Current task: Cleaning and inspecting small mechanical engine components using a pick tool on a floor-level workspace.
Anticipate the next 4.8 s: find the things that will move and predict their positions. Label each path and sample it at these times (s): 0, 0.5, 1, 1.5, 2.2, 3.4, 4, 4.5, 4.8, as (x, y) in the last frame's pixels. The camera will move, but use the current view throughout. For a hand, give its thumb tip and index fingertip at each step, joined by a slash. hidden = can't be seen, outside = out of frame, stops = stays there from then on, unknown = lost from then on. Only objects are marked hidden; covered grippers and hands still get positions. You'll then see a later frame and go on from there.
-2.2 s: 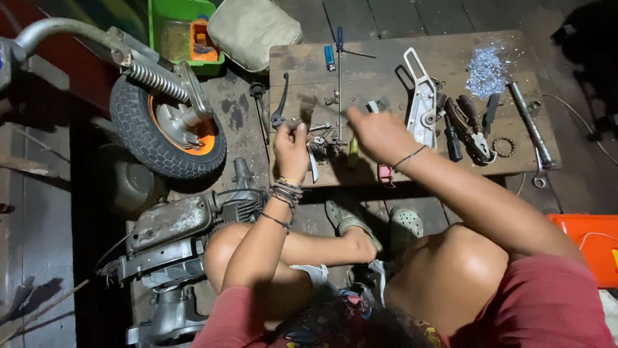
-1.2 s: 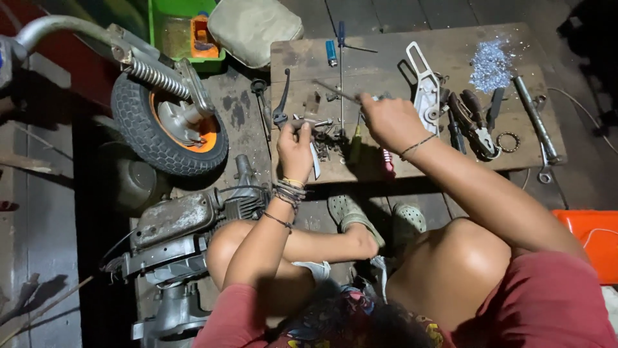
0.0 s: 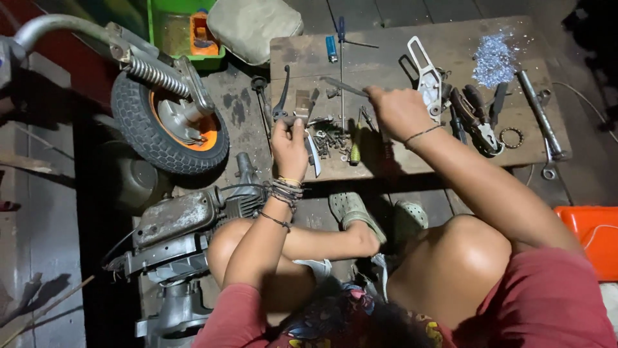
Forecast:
dark flat metal file: (349, 88) (330, 99) (322, 127) (347, 95) (344, 112) (330, 120) (365, 74) (333, 113) (351, 86)
small rusty metal bracket: (300, 108) (304, 112) (307, 114) (306, 110) (315, 113) (313, 113) (307, 110) (310, 111) (312, 113)
left hand: (298, 123)/(301, 122) (302, 124)/(303, 125) (306, 123)/(307, 126) (306, 123)/(310, 126) (317, 126)/(318, 127) (313, 127)/(314, 126) (307, 125)/(311, 125) stops
right hand: (380, 102)/(375, 97) (361, 119)/(359, 112) (356, 131)/(349, 126) (378, 105)/(375, 103) (372, 111)/(368, 109) (359, 128)/(357, 125) (380, 99)/(392, 105) (356, 126)/(365, 124) (369, 107)/(378, 107)

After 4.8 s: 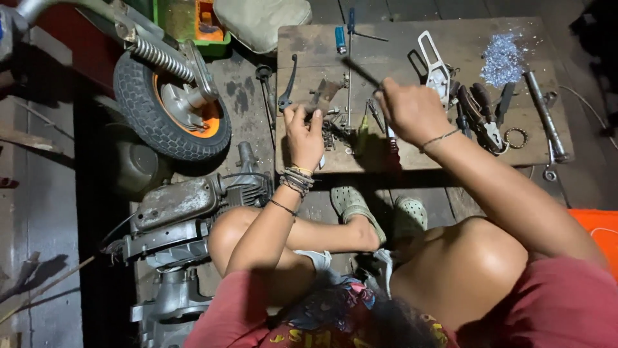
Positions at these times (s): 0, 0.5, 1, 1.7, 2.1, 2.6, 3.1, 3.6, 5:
dark flat metal file: (363, 73) (343, 100) (343, 111) (343, 106) (328, 110) (316, 86) (317, 80) (341, 100) (509, 86)
small rusty metal bracket: (322, 100) (324, 99) (327, 99) (328, 95) (317, 99) (281, 87) (278, 83) (317, 95) (457, 61)
left hand: (320, 112)/(316, 114) (320, 115)/(320, 110) (326, 115)/(327, 110) (325, 109)/(323, 111) (316, 111)/(316, 111) (282, 100)/(285, 104) (279, 100)/(281, 99) (313, 107)/(312, 110) (451, 75)/(440, 69)
right hand: (380, 96)/(389, 97) (365, 117)/(372, 118) (364, 124)/(368, 120) (361, 124)/(370, 120) (348, 127)/(357, 125) (334, 107)/(341, 101) (335, 99)/(335, 93) (365, 118)/(372, 111) (511, 113)/(513, 105)

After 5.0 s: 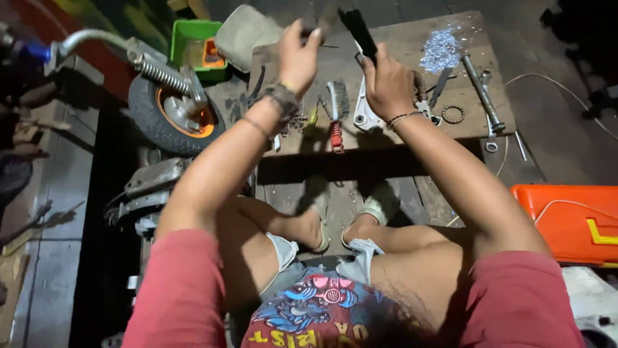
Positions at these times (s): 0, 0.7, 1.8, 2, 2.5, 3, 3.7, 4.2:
dark flat metal file: (360, 36) (292, 52) (287, 65) (283, 61) (264, 70) (267, 76) (296, 69) (297, 59)
small rusty metal bracket: (320, 23) (278, 64) (246, 61) (231, 60) (238, 65) (235, 58) (242, 55) (224, 48)
left hand: (317, 34)/(312, 33) (277, 73)/(280, 73) (244, 69)/(242, 71) (232, 69)/(231, 67) (237, 77)/(234, 74) (232, 68)/(232, 68) (241, 66)/(245, 62) (221, 58)/(224, 58)
right hand: (369, 57)/(372, 52) (300, 65)/(303, 61) (300, 81)/(293, 68) (296, 77)/(289, 62) (280, 85)/(269, 72) (281, 83)/(272, 74) (310, 83)/(301, 71) (301, 73)/(306, 71)

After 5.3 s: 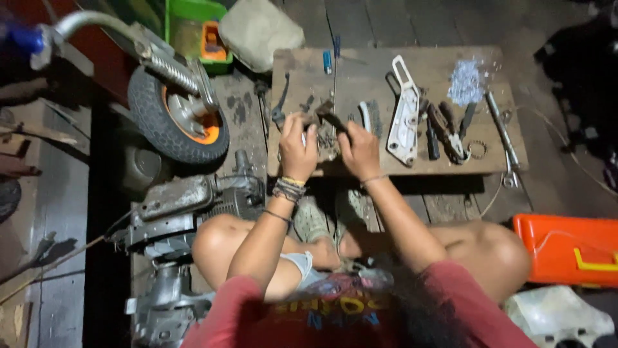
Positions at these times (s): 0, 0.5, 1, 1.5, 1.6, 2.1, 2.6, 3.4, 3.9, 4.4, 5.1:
small rusty metal bracket: (318, 113) (320, 114) (321, 115) (329, 127) (319, 117) (310, 111) (324, 128) (326, 127) (317, 122) (326, 126) (318, 124)
left hand: (312, 125)/(313, 126) (315, 127)/(317, 127) (317, 128)/(319, 128) (328, 138)/(325, 138) (316, 127)/(315, 127) (303, 124)/(303, 124) (324, 137)/(323, 137) (324, 138)/(325, 136) (313, 129)/(314, 125) (323, 135)/(322, 135) (316, 131)/(317, 130)

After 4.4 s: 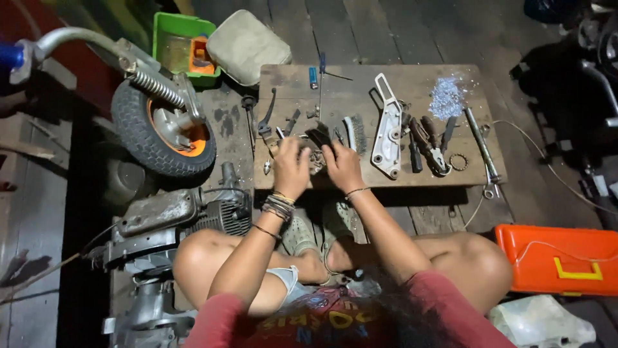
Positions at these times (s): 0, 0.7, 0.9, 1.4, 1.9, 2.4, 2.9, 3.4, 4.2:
dark flat metal file: (320, 138) (319, 137) (322, 137) (318, 140) (309, 139) (315, 136) (341, 75) (330, 74) (331, 94)
small rusty metal bracket: (311, 140) (302, 139) (314, 145) (285, 130) (308, 140) (276, 126) (325, 87) (320, 81) (325, 113)
left hand: (307, 149)/(307, 149) (301, 145)/(301, 145) (314, 156)/(313, 153) (282, 142)/(284, 139) (305, 151)/(302, 152) (272, 137)/(275, 135) (318, 92)/(321, 97) (321, 85)/(321, 93) (326, 116)/(329, 120)
right hand: (325, 148)/(326, 153) (328, 149)/(325, 151) (327, 145)/(328, 151) (324, 150)/(327, 156) (320, 152)/(325, 158) (325, 148)/(331, 153) (345, 89)/(336, 97) (336, 85)/(327, 77) (340, 108)/(333, 116)

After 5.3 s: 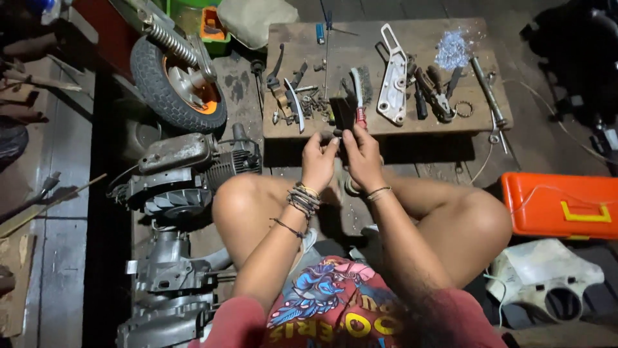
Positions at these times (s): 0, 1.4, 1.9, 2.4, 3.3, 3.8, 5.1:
dark flat metal file: (342, 113) (441, 138) (442, 127) (462, 115) (484, 122) (475, 122) (351, 103)
small rusty metal bracket: (336, 134) (245, 88) (238, 106) (254, 110) (230, 89) (260, 87) (323, 116)
left hand: (336, 139)/(336, 138) (253, 89)/(246, 97) (243, 105)/(235, 112) (262, 112)/(258, 116) (241, 93)/(245, 90) (271, 99)/(262, 94) (331, 128)/(323, 127)
right hand: (346, 133)/(339, 137) (418, 130)/(434, 143) (420, 129)/(438, 133) (442, 115)/(458, 119) (462, 125)/(464, 129) (456, 125)/(458, 130) (363, 119)/(367, 121)

